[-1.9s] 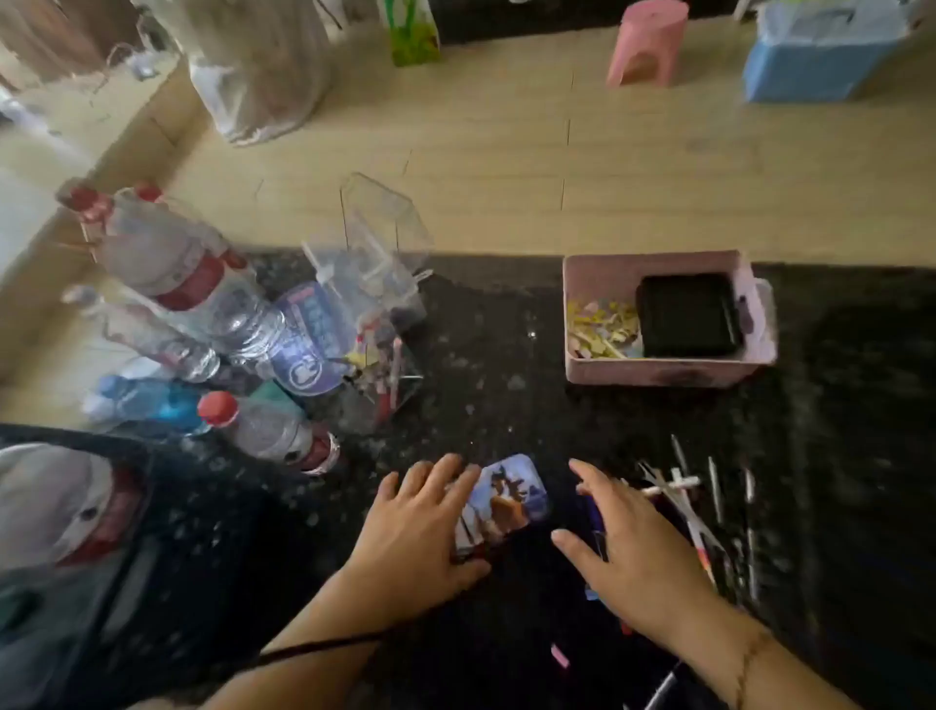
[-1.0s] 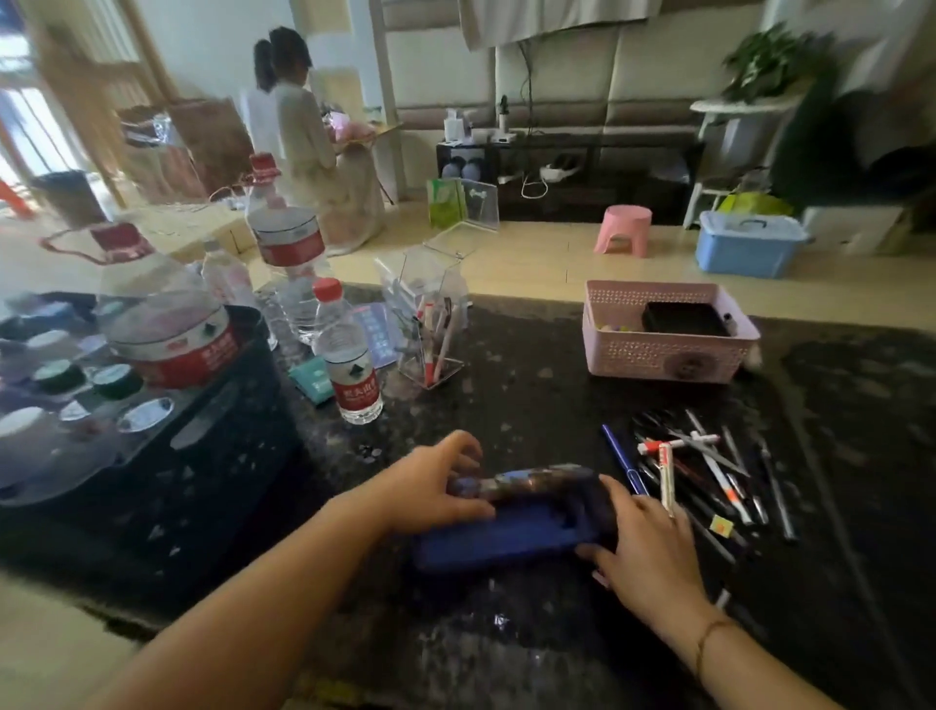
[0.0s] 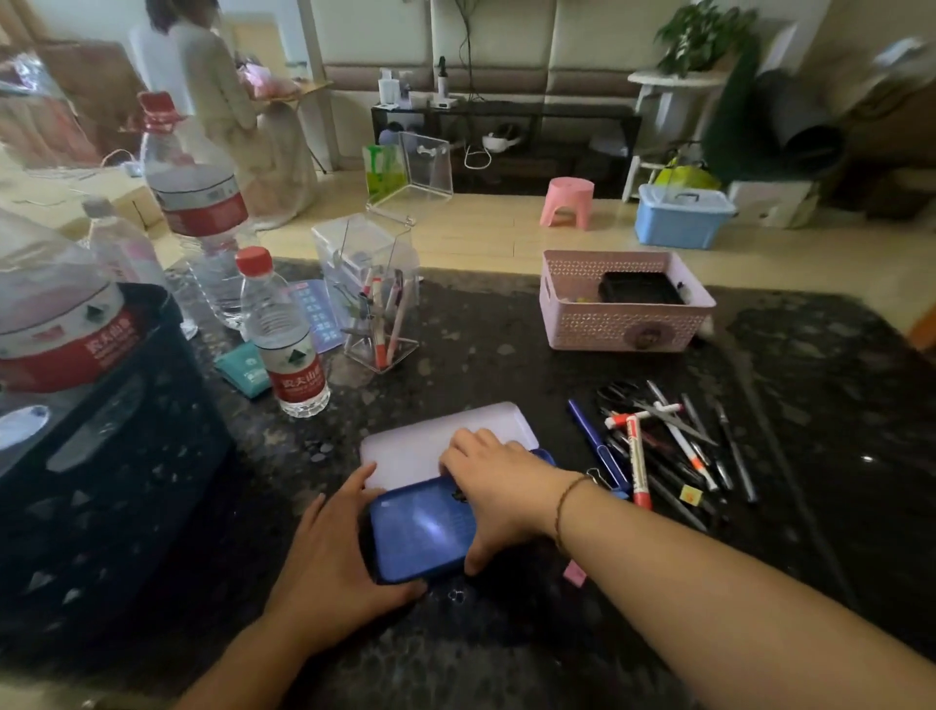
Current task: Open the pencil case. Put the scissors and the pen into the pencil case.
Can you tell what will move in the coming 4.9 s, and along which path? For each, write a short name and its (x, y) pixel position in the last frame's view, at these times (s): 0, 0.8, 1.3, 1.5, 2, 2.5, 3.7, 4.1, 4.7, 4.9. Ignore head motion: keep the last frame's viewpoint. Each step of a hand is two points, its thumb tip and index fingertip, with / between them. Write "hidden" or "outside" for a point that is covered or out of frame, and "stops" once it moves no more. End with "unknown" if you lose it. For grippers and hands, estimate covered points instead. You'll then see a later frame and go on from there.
blue inner tray: (456, 521) (914, 543) (785, 504) stops
black-handled scissors: (651, 410) (651, 410) (646, 407) (643, 408) (473, 490) (436, 536) stops
labeled white marker with red cap: (638, 463) (638, 463) (638, 463) (638, 463) (638, 463) (638, 463) (469, 493) (435, 483) stops
blue fountain pen: (598, 445) (598, 445) (598, 445) (598, 445) (598, 445) (598, 445) (598, 445) (591, 434) (493, 477) (479, 495)
left hand: (429, 588)/(388, 474) (438, 588)/(398, 474) (429, 584)/(395, 472) (431, 579)/(396, 466) (429, 577)/(395, 467) (424, 583)/(415, 509) (423, 580)/(404, 486) (423, 581)/(418, 501) (423, 577)/(408, 485) (423, 578)/(411, 494)
right hand: (468, 571)/(445, 476) (820, 524)/(903, 516) (676, 412)/(690, 415) (669, 421)/(670, 424) (530, 474)/(518, 481) (473, 493)/(473, 495) (524, 491)/(506, 490) (592, 447)/(591, 438) (544, 481)/(536, 468) (523, 491)/(520, 482)

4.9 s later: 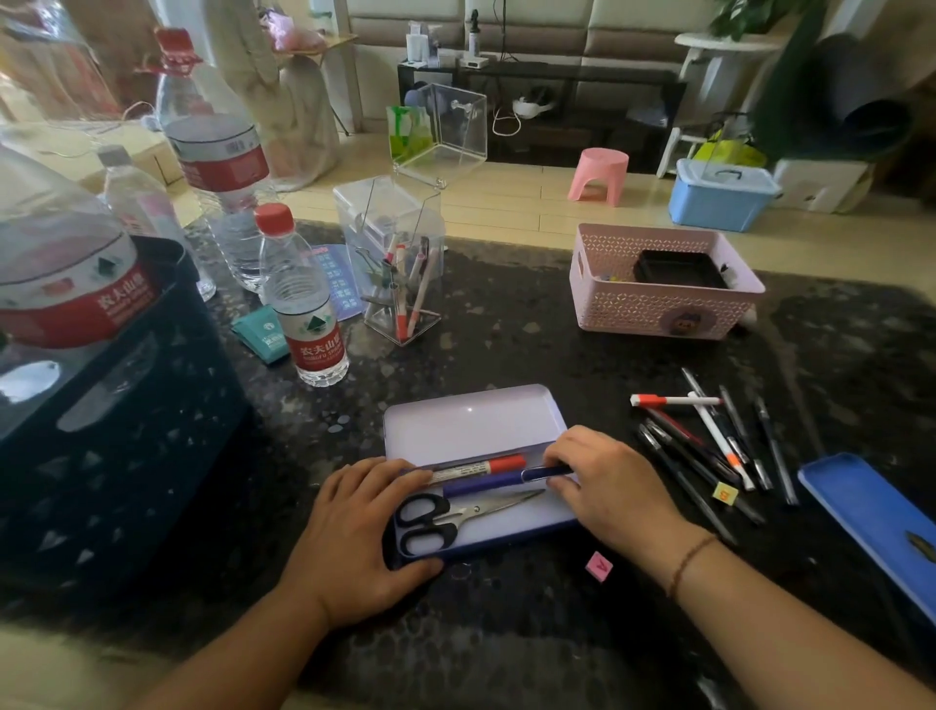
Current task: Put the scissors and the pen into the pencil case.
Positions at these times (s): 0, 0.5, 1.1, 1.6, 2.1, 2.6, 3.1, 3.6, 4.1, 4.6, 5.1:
labeled white marker with red cap: (468, 470) (468, 470) (475, 489) (517, 509) (491, 534) (511, 527) stops
blue fountain pen: (500, 479) (494, 458) (464, 470) stops
blue binder clip: (639, 485) (639, 485) (639, 485) (639, 485) (639, 485) (639, 485) (624, 481) (562, 462) (554, 474) (562, 463) (562, 463)
slim white marker with red cap: (676, 400) (676, 400) (676, 400) (676, 400) (676, 400) (676, 400) (676, 400) (676, 400) (676, 400) (656, 398) (598, 410)
right hand: (548, 478)/(545, 468) (573, 452)/(567, 439) (502, 487)/(506, 472) (549, 478)/(551, 482) (523, 525)/(528, 525) (500, 479)/(503, 458) (606, 484)/(622, 477) (571, 467)/(574, 465) (565, 473)/(565, 463) (637, 395)/(623, 376) (603, 395)/(621, 360)

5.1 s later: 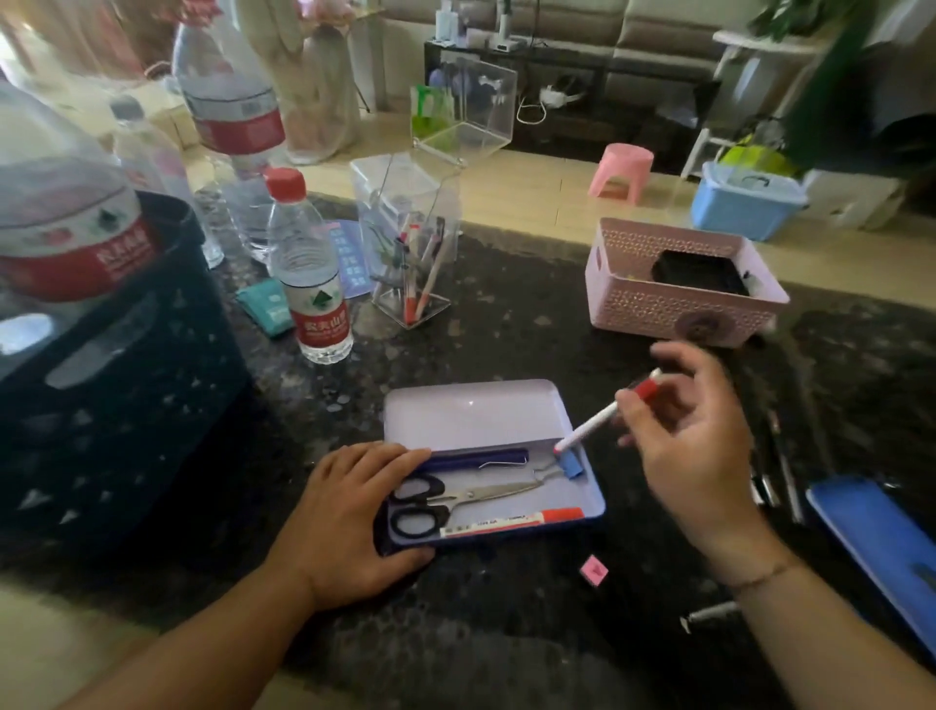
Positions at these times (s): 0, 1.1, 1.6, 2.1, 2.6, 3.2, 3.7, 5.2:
slim white marker with red cap: (608, 411) (503, 506) stops
small yellow eraser: (733, 507) (733, 507) (733, 507) (719, 488) (452, 476) (458, 484) stops
small pink eraser: (592, 569) (592, 569) (592, 569) (592, 569) (592, 569) (592, 569) (516, 486) (484, 490)
right hand: (615, 396)/(638, 361) (537, 505)/(527, 491) (632, 481)/(612, 449) (717, 496)/(707, 475) (439, 464)/(455, 467) (560, 589)/(583, 525) (527, 498)/(515, 492) (599, 496)/(592, 491)

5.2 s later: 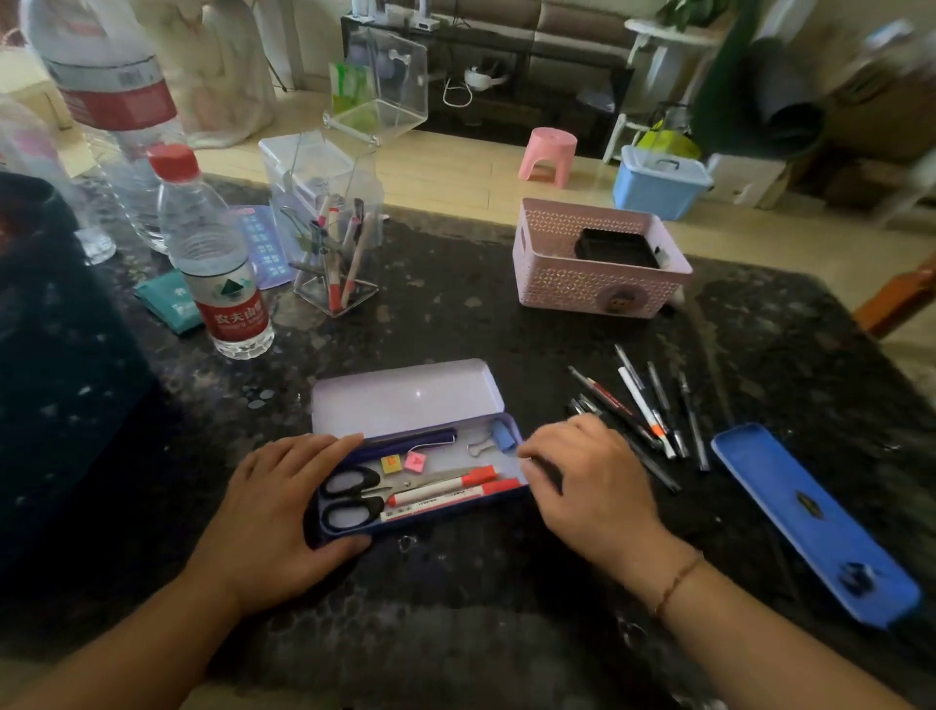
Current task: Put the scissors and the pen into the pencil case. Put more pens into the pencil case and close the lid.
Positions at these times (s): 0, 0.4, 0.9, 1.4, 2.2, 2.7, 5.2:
blue tin pencil case: (418, 447) (419, 446) (425, 453) (423, 468) (421, 510) (422, 510) (439, 505)
blue inner tray: (812, 523) (812, 523) (812, 523) (844, 526) (891, 561) (903, 577) (755, 486)
dark pen with silver cap: (658, 548) (658, 548) (658, 548) (658, 548) (658, 548) (650, 555) (465, 543)
clear gel pen with black grip: hidden (610, 448) (589, 457) stops
left hand: (366, 537)/(359, 435) (367, 536)/(360, 434) (368, 540)/(360, 432) (363, 568)/(354, 435) (354, 632)/(340, 483) (354, 630)/(343, 477) (406, 497)/(446, 459)
right hand: (527, 464)/(521, 460) (626, 474)/(632, 472) (665, 473)/(689, 446) (791, 555)/(860, 483) (825, 574)/(915, 546) (655, 549)/(636, 516) (721, 566)/(768, 449)

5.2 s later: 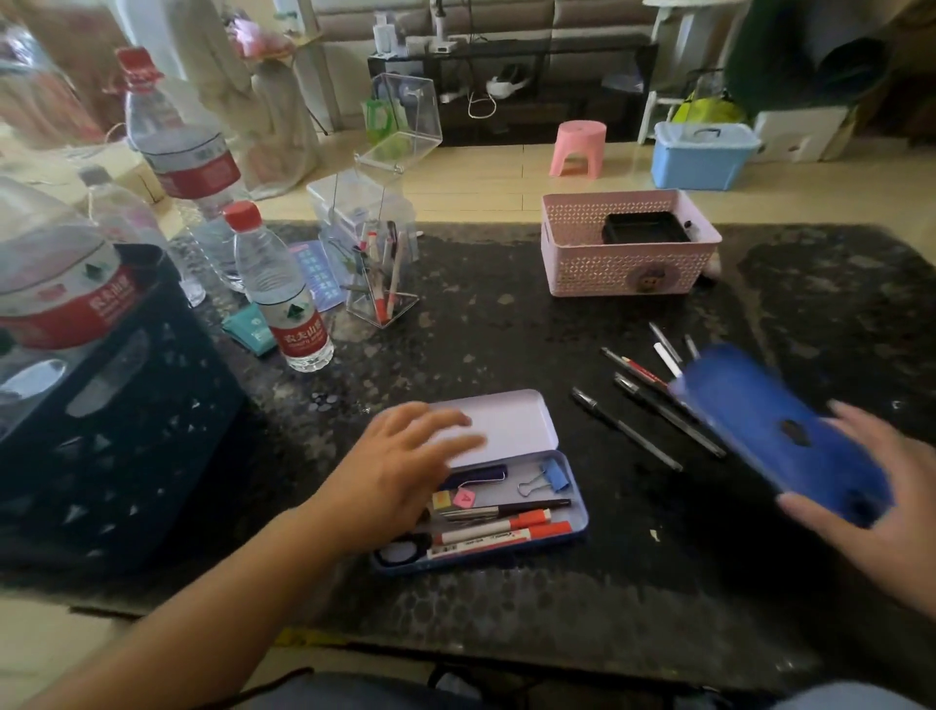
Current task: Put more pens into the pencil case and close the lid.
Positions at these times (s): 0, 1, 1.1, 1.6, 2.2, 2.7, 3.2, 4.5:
blue tin pencil case: (480, 476) (465, 470) stops
blue inner tray: (790, 439) (485, 512) (484, 512) (479, 512) stops
clear gel pen with black grip: (626, 429) (626, 429) (626, 429) (626, 429) (613, 421) (462, 475) (456, 484) (452, 476)
clear gel pen with black grip: (668, 414) (668, 414) (668, 414) (668, 414) (668, 414) (668, 414) (668, 414) (439, 490)
left hand: (451, 471)/(482, 435) (473, 538)/(444, 472) (475, 542)/(444, 473) (478, 536)/(445, 473) (444, 554)/(401, 450) (416, 518)/(404, 467) (422, 525)/(409, 469) (427, 529)/(408, 478)
right hand: (758, 517)/(802, 402) (494, 538)/(462, 456) (491, 537)/(463, 451) (499, 540)/(477, 451) (620, 431)/(626, 428) (427, 503)/(438, 480) (484, 488)/(479, 474) (478, 495)/(473, 486)

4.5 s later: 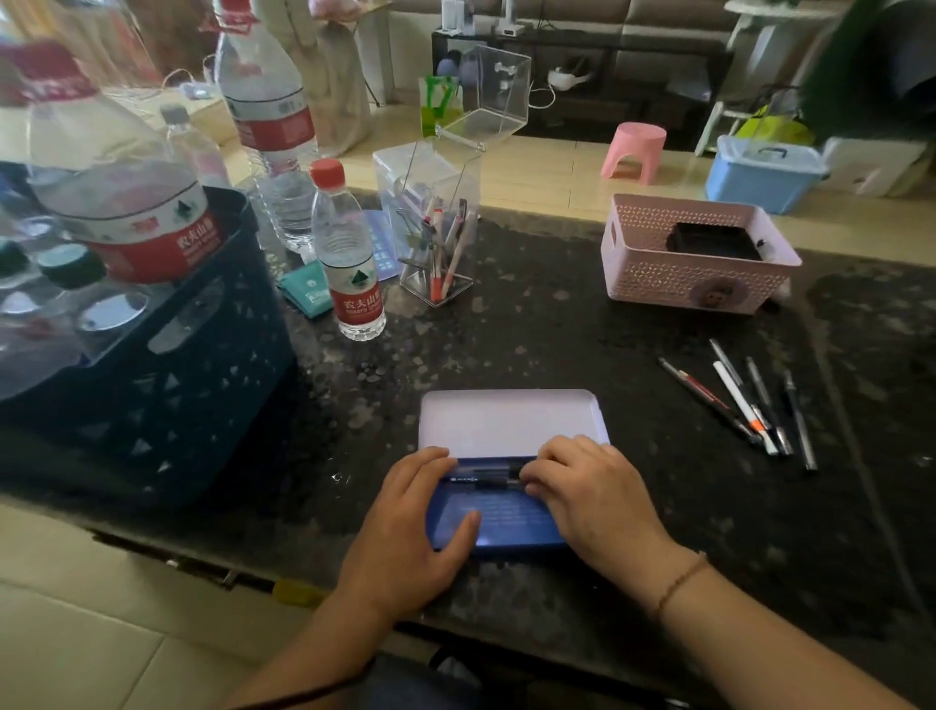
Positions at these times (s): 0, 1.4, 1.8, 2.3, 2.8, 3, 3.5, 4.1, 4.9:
clear gel pen with black grip: (709, 401) (712, 396) (526, 504) (499, 486) stops
clear gel pen with black grip: (739, 382) (739, 382) (739, 382) (739, 382) (737, 369) (741, 379) (775, 377) (611, 319) (505, 502)
left hand: (479, 516)/(461, 461) (451, 489)/(446, 469) (444, 491)/(441, 475) (431, 483)/(438, 478) (447, 486)/(437, 462) (444, 490)/(432, 458) (443, 485)/(434, 449) (435, 486)/(433, 448) (455, 500)/(449, 476)
right hand: (527, 489)/(523, 480) (733, 419)/(744, 414) (580, 509)/(577, 494) (534, 497)/(532, 493) (776, 397)/(775, 390) (801, 425)/(803, 435) (797, 392)/(808, 399) (619, 340)/(603, 316) (745, 402)/(756, 391)

